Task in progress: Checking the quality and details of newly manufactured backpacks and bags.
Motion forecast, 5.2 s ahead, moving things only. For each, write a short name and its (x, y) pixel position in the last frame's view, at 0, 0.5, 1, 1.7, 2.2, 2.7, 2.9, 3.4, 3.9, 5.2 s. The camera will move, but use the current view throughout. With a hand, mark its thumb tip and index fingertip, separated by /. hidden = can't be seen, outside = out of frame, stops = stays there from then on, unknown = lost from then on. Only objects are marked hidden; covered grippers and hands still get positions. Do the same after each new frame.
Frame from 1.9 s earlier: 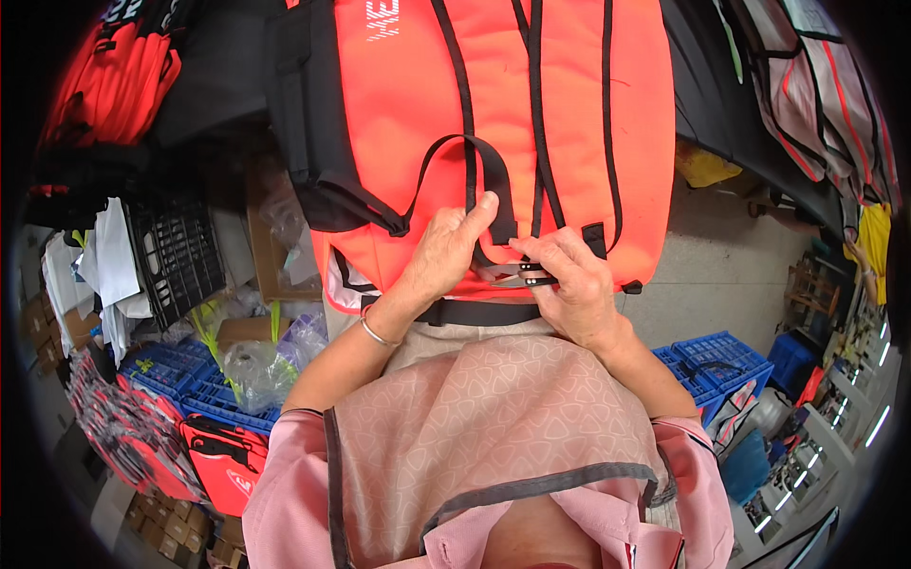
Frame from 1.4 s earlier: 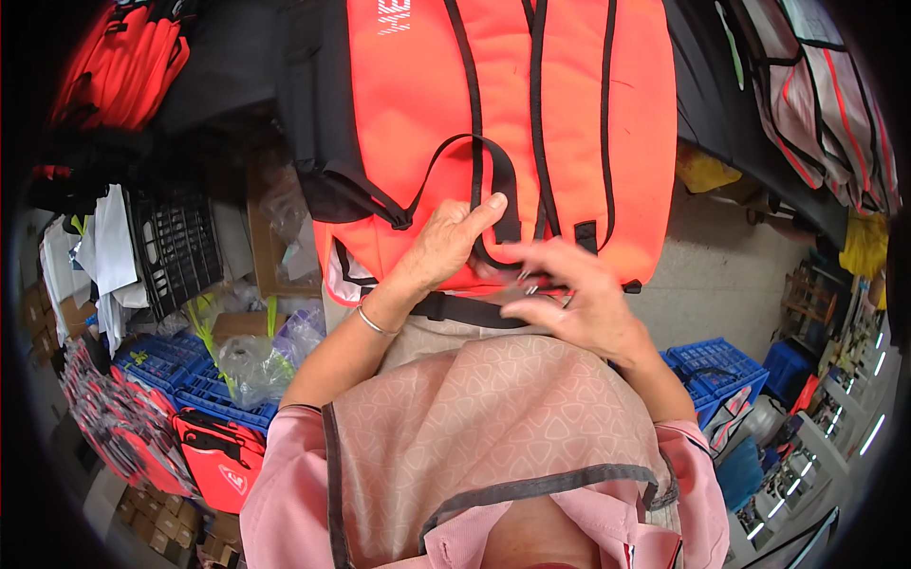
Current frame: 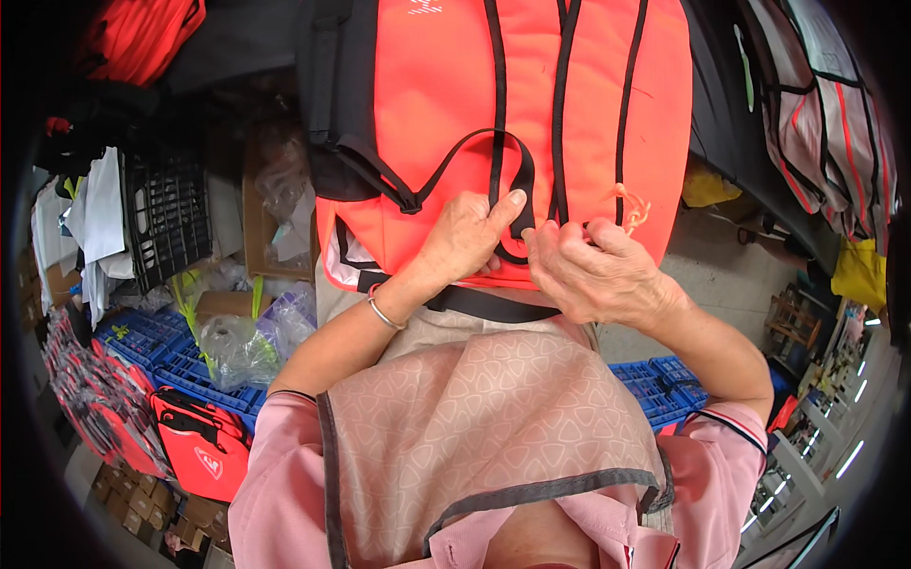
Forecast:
thread snips with orange cord: (572, 235) (541, 234) (568, 230) (544, 234) (535, 267) (548, 263) (570, 284) (554, 241) (538, 229) (536, 228)
left hand: (522, 192)/(490, 244) (522, 191)/(488, 243) (521, 190)/(486, 243) (521, 188)/(495, 241) (522, 185)/(500, 240) (521, 189)/(501, 236) (521, 187)/(502, 232) (520, 184)/(498, 236) (518, 179)/(511, 235) (516, 175)/(510, 229)
right hand: (554, 256)/(546, 238) (560, 250)/(556, 225) (564, 252)/(549, 230) (559, 245)/(557, 225) (537, 259)/(525, 239) (537, 266)/(529, 262) (568, 289)/(554, 276) (548, 257)/(569, 235) (546, 244)/(558, 227) (544, 239)/(555, 223)

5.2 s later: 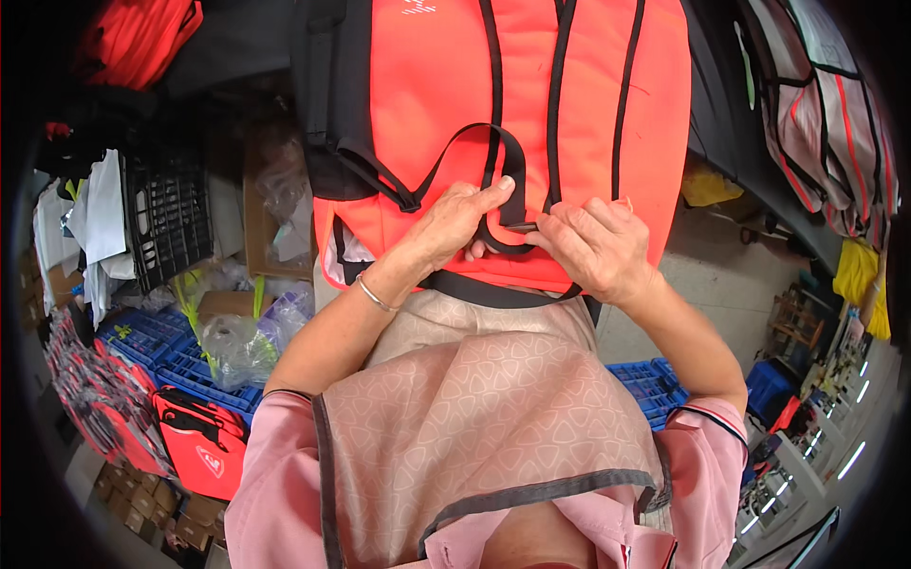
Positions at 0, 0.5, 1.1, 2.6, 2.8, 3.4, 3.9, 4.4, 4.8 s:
neon orange HERO backpack: (508, 107) (508, 110) (512, 103) (508, 78) (498, 74) (502, 80) (497, 80) (464, 77) (452, 72)
thread snips with orange cord: (531, 228) (603, 218) (565, 230) (646, 161) (654, 148) (474, 83) (482, 69) (720, 48) (701, 34)
left hand: (511, 175)/(506, 229) (489, 182)/(505, 231) (522, 254)/(523, 236) (450, 127)/(456, 84) (341, 59)/(301, 18) (372, 189)/(356, 139) (377, 212)/(354, 172) (311, 213)/(296, 178) (305, 212)/(298, 186)
right hand: (539, 239)/(550, 223) (579, 236)/(591, 215) (561, 238)/(579, 228) (635, 161)/(646, 163) (645, 148)/(654, 149) (470, 75)/(495, 74) (474, 68)/(491, 72) (700, 44)/(707, 46) (739, 87)/(750, 80)

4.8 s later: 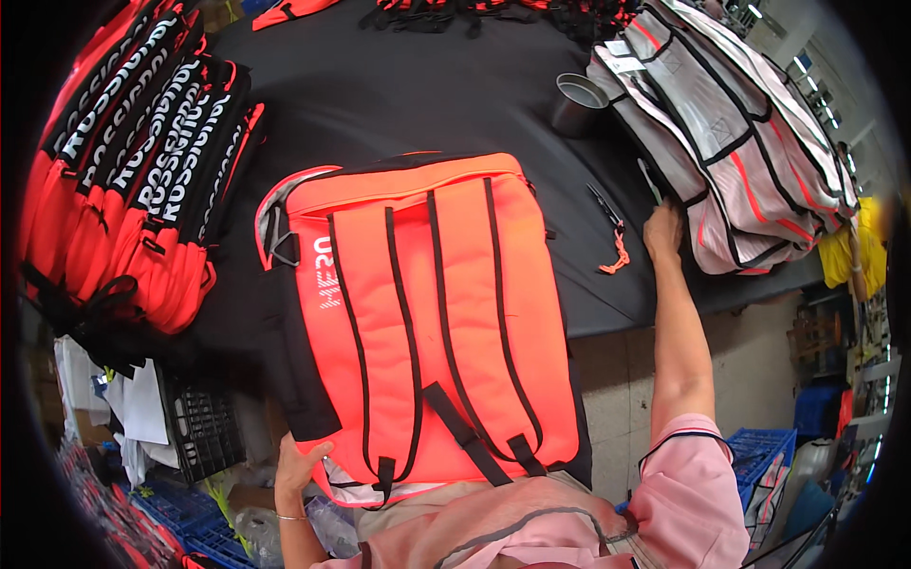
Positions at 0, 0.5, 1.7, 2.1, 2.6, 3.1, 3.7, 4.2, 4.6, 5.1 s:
neon orange HERO backpack: (420, 320) (413, 312) (382, 303) (367, 344) (383, 370) (378, 355) (377, 352) (371, 355) (365, 366) (364, 364)
green and white toothbrush: (652, 185) (646, 189) (599, 112) (606, 111) (574, 244) (536, 334) (541, 342) (507, 321) (487, 299) (452, 278)
left hand: (329, 444)/(318, 422) (287, 422)/(283, 399) (355, 445)/(336, 428) (286, 466)/(280, 447) (516, 354)/(512, 280) (468, 354)/(484, 334) (469, 354)/(486, 332) (468, 362)/(484, 336) (482, 340)/(482, 308) (380, 322)/(387, 290)
right hand: (659, 213)/(666, 197) (656, 217)/(656, 205) (605, 114)/(608, 122) (614, 124)/(616, 131) (599, 274)/(589, 264) (577, 361)/(561, 335) (591, 381)/(567, 345) (561, 353)/(530, 320) (513, 321)/(495, 287) (504, 306)/(472, 273)

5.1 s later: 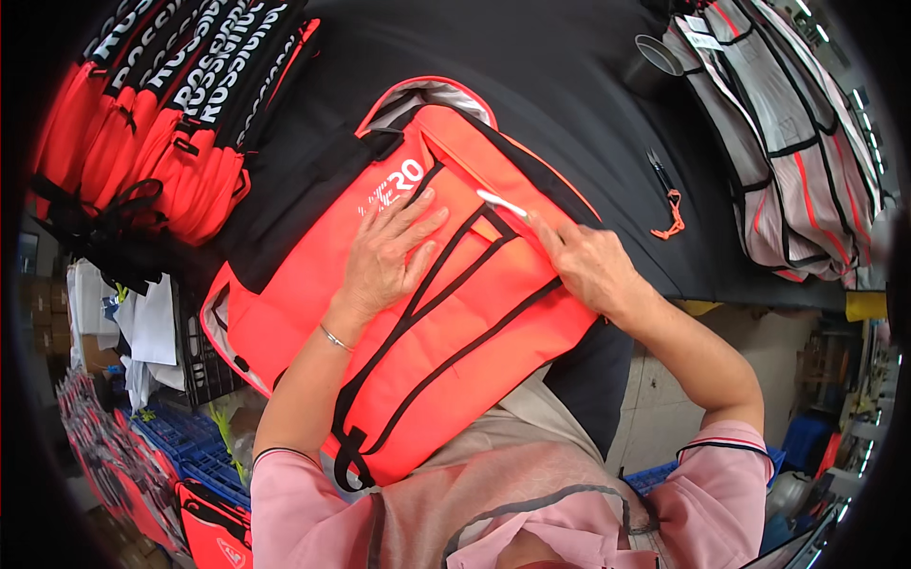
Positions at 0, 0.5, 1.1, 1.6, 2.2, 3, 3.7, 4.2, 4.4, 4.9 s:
neon orange HERO backpack: (413, 284) (410, 274) (400, 281) (427, 290) (422, 293) (410, 287) (400, 288) (409, 313) (433, 287) (431, 97)
green and white toothbrush: (515, 209) (496, 188) (486, 182) (580, 270) (566, 261) (697, 232) (698, 213) stops
left hand: (429, 245)/(443, 212) (434, 245)/(448, 214) (434, 246)/(444, 215) (429, 239)/(443, 207) (427, 240)/(438, 209) (416, 238)/(424, 213) (263, 337)/(272, 315) (292, 333)/(300, 311) (302, 332)/(311, 310) (331, 291)/(357, 263)
right hand: (561, 249)/(535, 208) (548, 225)/(520, 192) (536, 212)/(508, 177) (632, 310)/(608, 273) (608, 300)/(591, 265) (708, 267)/(706, 249) (609, 361)/(609, 375) (567, 309)/(571, 280) (605, 292)/(624, 234) (794, 45)/(736, 15)

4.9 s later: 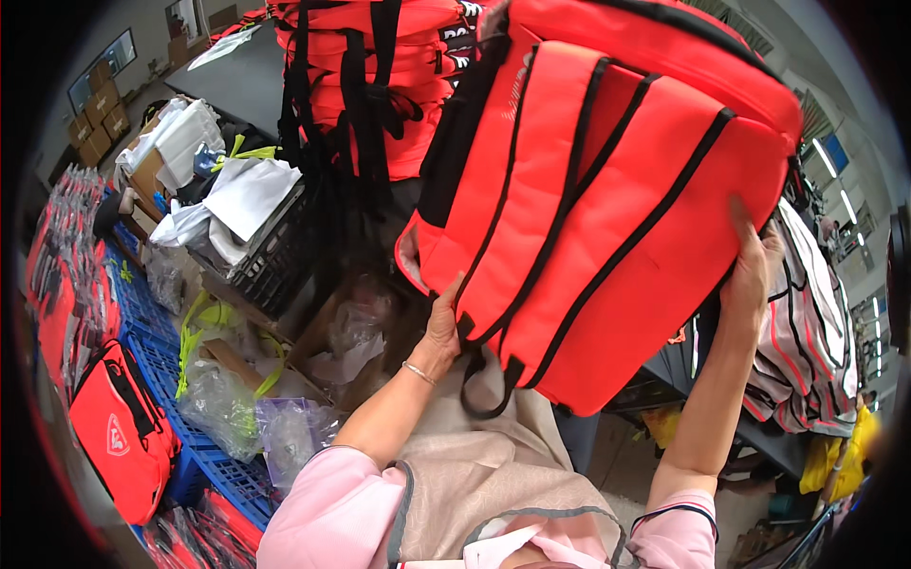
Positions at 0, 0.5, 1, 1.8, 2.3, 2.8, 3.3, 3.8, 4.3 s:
neon orange HERO backpack: (598, 199) (524, 294) (673, 76) outside (413, 3) outside stops
pale pink inside-out bag: hidden hidden hidden hidden hidden (804, 255) (806, 266) (844, 267) (782, 233)
left hand: (459, 276)/(481, 272) (450, 305)/(449, 296) outside outside (271, 15)/outside (266, 188)/(262, 179) (345, 300)/(353, 289) (447, 291)/(454, 278) (638, 231)/(648, 222)
right hand: (740, 206)/(730, 201) (631, 305)/(635, 290) (817, 106)/(804, 90) outside outside (647, 234)/(653, 225) (802, 299)/(803, 304) (884, 330)/(881, 352) unknown

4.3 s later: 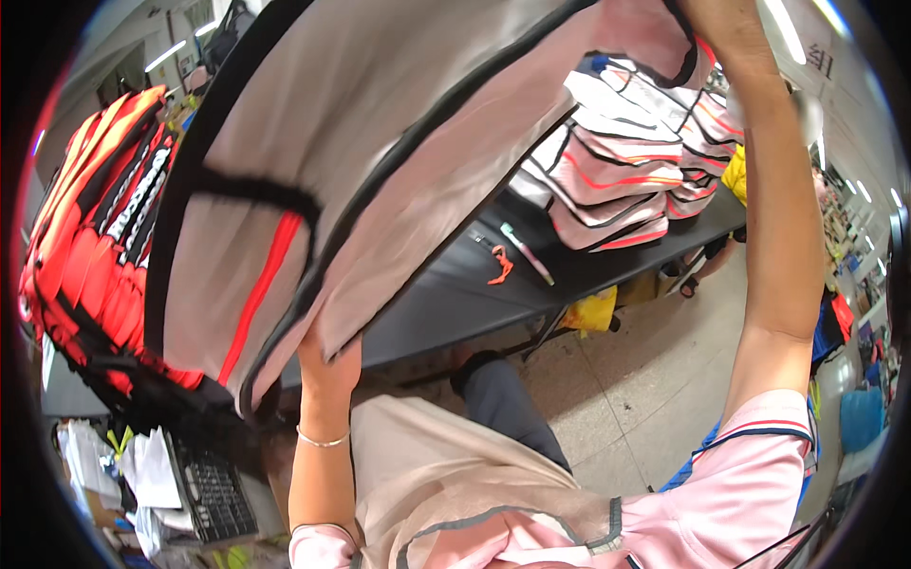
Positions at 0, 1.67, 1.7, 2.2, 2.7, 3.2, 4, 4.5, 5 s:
metal cup: (449, 175) (449, 175) (449, 175) (449, 175) (449, 175) (449, 175) (449, 176) (462, 184) (484, 206)
pale pink inside-out bag: (391, 171) (328, 334) (328, 333) (320, 323) (319, 325) (327, 331) (334, 342) (329, 334) (324, 326)
left hand: (322, 287)/(339, 254) (303, 462)/(294, 443) (308, 460)/(295, 441) (294, 451)/(304, 435) (289, 455)/(301, 445) (299, 458)/(302, 442) (304, 480)/(312, 468) (299, 468)/(304, 451) (297, 456)/(302, 438)
right hand: outside (495, 237)/(492, 227) (506, 247)/(504, 237) (487, 235)/(489, 229) (514, 190)/(516, 176) (516, 193)/(523, 180) (437, 184)/(480, 149) (450, 192)/(490, 156) (471, 215)/(513, 174)

